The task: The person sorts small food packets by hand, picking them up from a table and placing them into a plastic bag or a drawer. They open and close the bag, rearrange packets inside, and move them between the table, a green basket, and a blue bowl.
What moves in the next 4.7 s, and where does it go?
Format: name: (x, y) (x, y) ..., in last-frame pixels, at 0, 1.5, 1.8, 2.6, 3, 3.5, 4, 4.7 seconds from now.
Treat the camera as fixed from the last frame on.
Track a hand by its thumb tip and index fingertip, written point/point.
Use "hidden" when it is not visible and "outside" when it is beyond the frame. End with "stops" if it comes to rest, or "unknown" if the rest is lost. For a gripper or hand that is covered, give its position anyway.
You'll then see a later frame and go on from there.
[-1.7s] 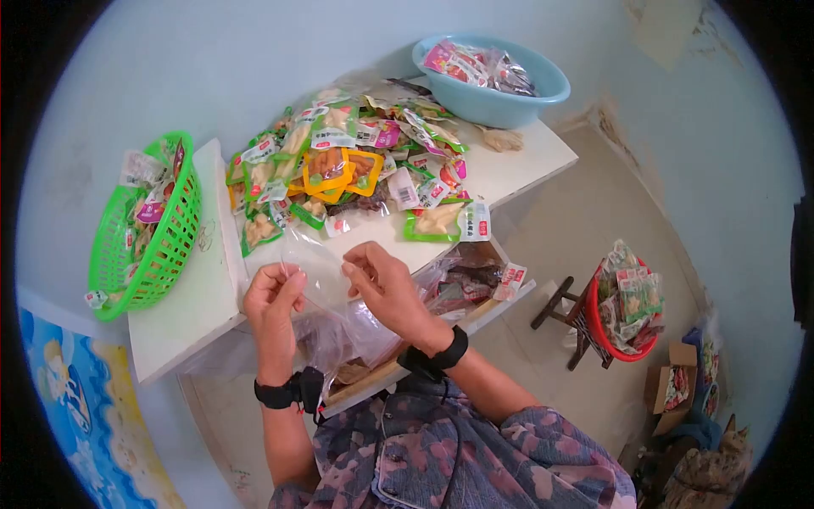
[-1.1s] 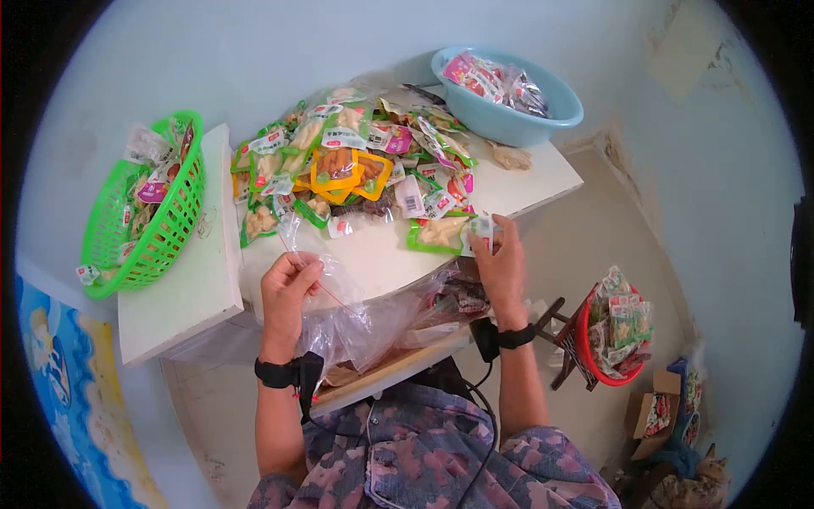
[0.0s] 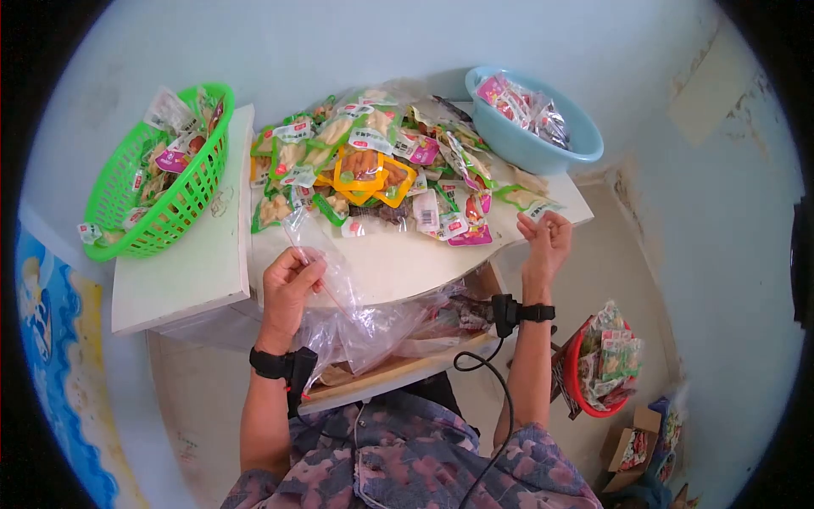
clear plastic zip bag: (318, 252) (356, 262) (360, 257) (343, 276) (302, 288) (313, 280) (320, 273) (319, 272)
pink and white snack packet: (471, 224) (435, 246) (405, 287) (342, 282) (310, 292) (295, 293) (300, 288) (299, 286)
pink and white snack packet: hidden hidden (462, 206) (462, 206) (462, 206) (462, 206) (462, 204) (485, 216)
left hand: (319, 264)/(317, 262) (355, 269)/(355, 255) (363, 272)/(354, 248) (396, 289)/(400, 256) (380, 281)/(380, 250) (382, 246)/(385, 223) (365, 249)/(364, 231) (371, 256)/(371, 240)
right hand: (541, 216)/(546, 210) (466, 265)/(475, 263) (432, 297)/(439, 286) (396, 276)/(392, 268) (366, 276)/(360, 274) (379, 281)/(367, 255) (466, 237)/(476, 213) (511, 235)/(512, 227)

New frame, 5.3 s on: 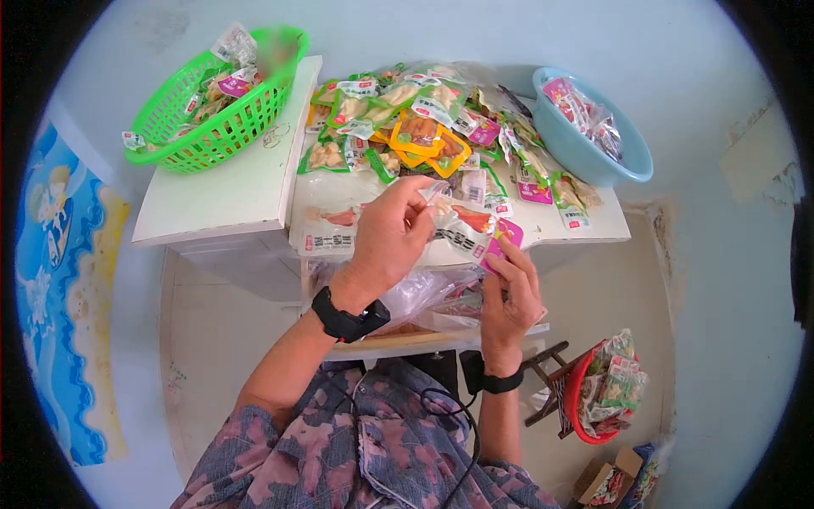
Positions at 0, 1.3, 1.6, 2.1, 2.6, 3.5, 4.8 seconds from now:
clear plastic zip bag: (359, 219) (379, 218) (373, 217) (375, 209) stops
pink and white snack packet: (337, 229) (336, 233) (337, 230) (341, 222) (350, 225) (364, 222) (364, 222)
pink and white snack packet: (473, 232) (370, 200) (369, 200) (364, 193) (373, 197) (369, 188) (369, 188)
pink and white snack packet: (530, 181) (530, 181) (530, 181) (530, 181) (530, 181) (528, 182) (538, 240)
left hand: (432, 213)/(430, 184) (334, 237)/(310, 170) (335, 241)/(334, 168) (331, 237)/(325, 163) (344, 243)/(348, 179) (397, 259)/(400, 209) (430, 255)/(417, 195)
right hand: (491, 271)/(492, 257) (421, 218)/(414, 201) (409, 201)/(395, 185) (404, 198)/(400, 185) (398, 201)/(417, 187) (530, 197)/(546, 195) (558, 260)/(580, 260)

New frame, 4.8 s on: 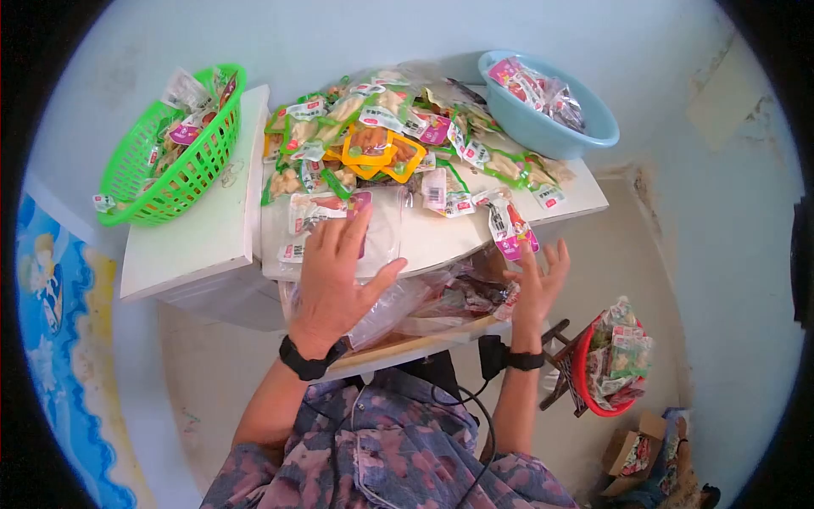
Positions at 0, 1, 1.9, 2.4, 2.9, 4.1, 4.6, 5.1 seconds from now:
clear plastic zip bag: (341, 232) (333, 235) (313, 238) (314, 228) (312, 218) (315, 222) (307, 228) (304, 230)
pink and white snack packet: (315, 248) (301, 252) (272, 268) (269, 261) (261, 249) (262, 252) (259, 257) (246, 264)
pink and white snack packet: (328, 210) (332, 219) (309, 211) (311, 208) (308, 206) (310, 209) (307, 211) (294, 206)
pink and white snack packet: (509, 227) (418, 264) (311, 247) (292, 242) (283, 237) (281, 240) (277, 245) (265, 246)
pink and white snack packet: (430, 129) (430, 129) (430, 129) (430, 129) (426, 128) (469, 174) (415, 239) (347, 224)
left hand: (393, 265)/(367, 208) (360, 250)/(356, 243) (353, 270)/(349, 256) (344, 258)/(342, 248) (340, 250)/(336, 248) (345, 249)/(336, 242) (336, 248)/(331, 240) (353, 262)/(352, 248)
right hand: (530, 244)/(555, 239) (443, 273)/(443, 263) (361, 254)/(352, 249) (354, 244)/(354, 246) (423, 128)/(422, 127) (488, 178)/(491, 177) (438, 246)/(441, 240) (373, 230)/(375, 231)

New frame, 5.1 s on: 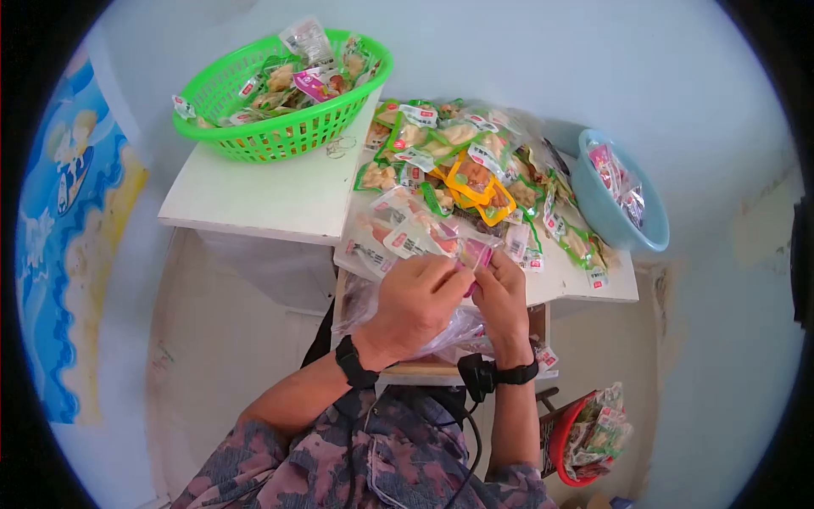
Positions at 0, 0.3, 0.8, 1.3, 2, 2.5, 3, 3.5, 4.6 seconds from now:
clear plastic zip bag: (413, 238) (418, 239) (430, 240) (428, 240) stops
pink and white snack packet: (407, 210) (412, 217) (426, 218) (421, 214) stops
pink and white snack packet: (439, 244) (388, 249) (412, 251) (414, 254) (417, 247) stops
left hand: (457, 288)/(466, 276) (471, 306)/(483, 294) (411, 250)/(389, 190) (420, 270)/(407, 202) (448, 276)/(453, 230) (444, 277)/(444, 234) (443, 274)/(439, 235) (442, 276)/(439, 236) (411, 311)/(393, 253)
right hand: (470, 261)/(470, 262) (447, 241)/(447, 231) (453, 235)/(472, 218) (457, 234)/(468, 230) (555, 188)/(552, 183) (533, 148)/(533, 149) (520, 149)/(522, 146) (552, 136)/(548, 134) (490, 345)/(503, 307)

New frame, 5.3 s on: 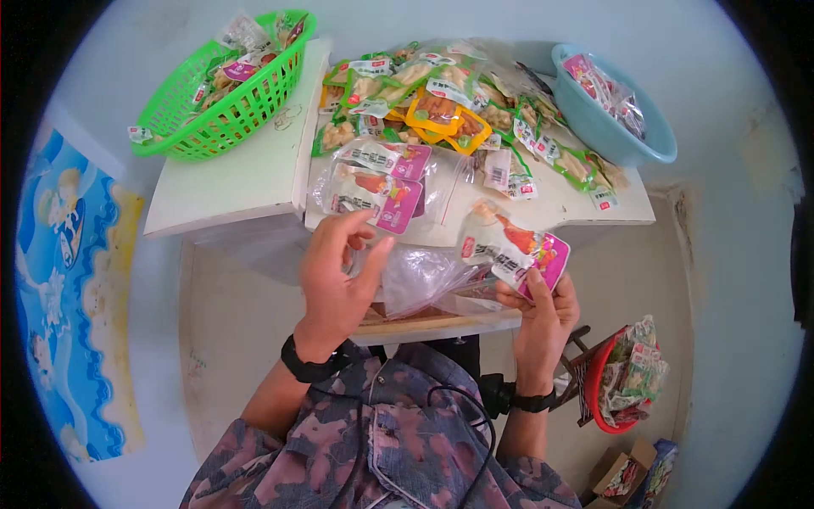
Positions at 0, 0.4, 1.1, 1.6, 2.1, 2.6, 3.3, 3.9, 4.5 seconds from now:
clear plastic zip bag: (388, 185) (393, 178) (385, 179) (369, 184) (399, 184) (392, 185) (401, 193) (391, 193) (391, 193)
pink and white snack packet: (375, 197) (370, 193) (359, 188) hidden hidden hidden hidden hidden hidden
pink and white snack packet: (513, 249) (508, 219) (426, 192) (373, 177) (377, 181) (375, 180) (382, 191) (375, 192) (371, 192)
left hand: (385, 249)/(367, 214) (437, 216)/(425, 195) (438, 202)/(434, 200) (421, 218)/(415, 215) (366, 205)/(326, 162) (353, 202)/(303, 161) (375, 224)/(324, 161) (360, 241)/(332, 176) (224, 41)/(205, 48)
right hand: (537, 273)/(532, 260) (525, 246)/(527, 237) (453, 215)/(448, 201) (409, 207)/(402, 208) (414, 192)/(410, 179) (409, 190)/(408, 181) (411, 191)/(411, 171) (443, 202)/(447, 208) (487, 230)/(483, 229)

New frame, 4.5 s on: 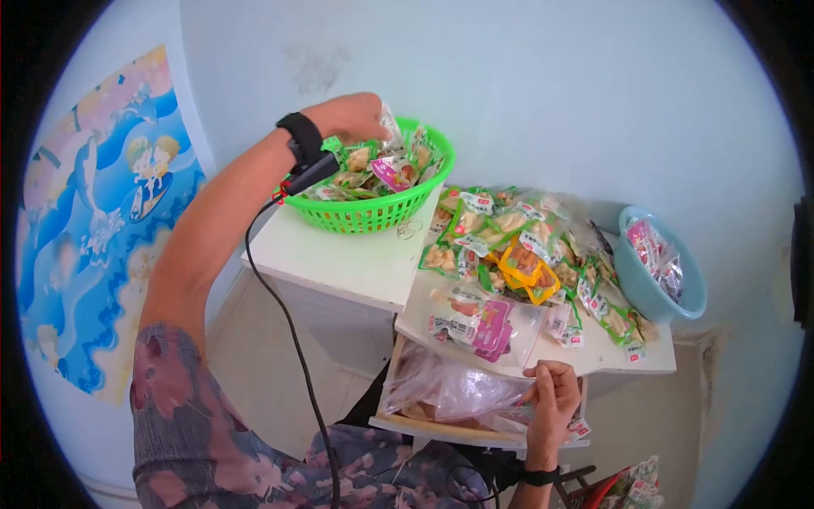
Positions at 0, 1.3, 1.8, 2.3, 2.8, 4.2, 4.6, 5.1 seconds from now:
clear plastic zip bag: (481, 323) (488, 325) (488, 325) (515, 331) (521, 330) (452, 318) (456, 317) (444, 306)
pink and white snack packet: (468, 318) (487, 320) (499, 328) (506, 333) (510, 335) (465, 329) (464, 325) (445, 308)
pink and white snack packet: (394, 172) (567, 328) (585, 359) (557, 353) (537, 333) (520, 322) (512, 313) (524, 322)
left hand: (383, 139)/(362, 133) (524, 351)/(523, 340) (543, 336)/(539, 299) (516, 308)/(508, 307) (517, 310)/(515, 307) (477, 362)/(476, 298) (473, 337)/(463, 284) (522, 303)/(521, 293)
right hand: (545, 367)/(541, 366) (544, 365)/(557, 345) (588, 378)/(591, 381) (576, 370)/(573, 362) (559, 341)/(554, 338) (532, 343)/(533, 329) (528, 324)/(524, 317) (530, 320)/(526, 314)

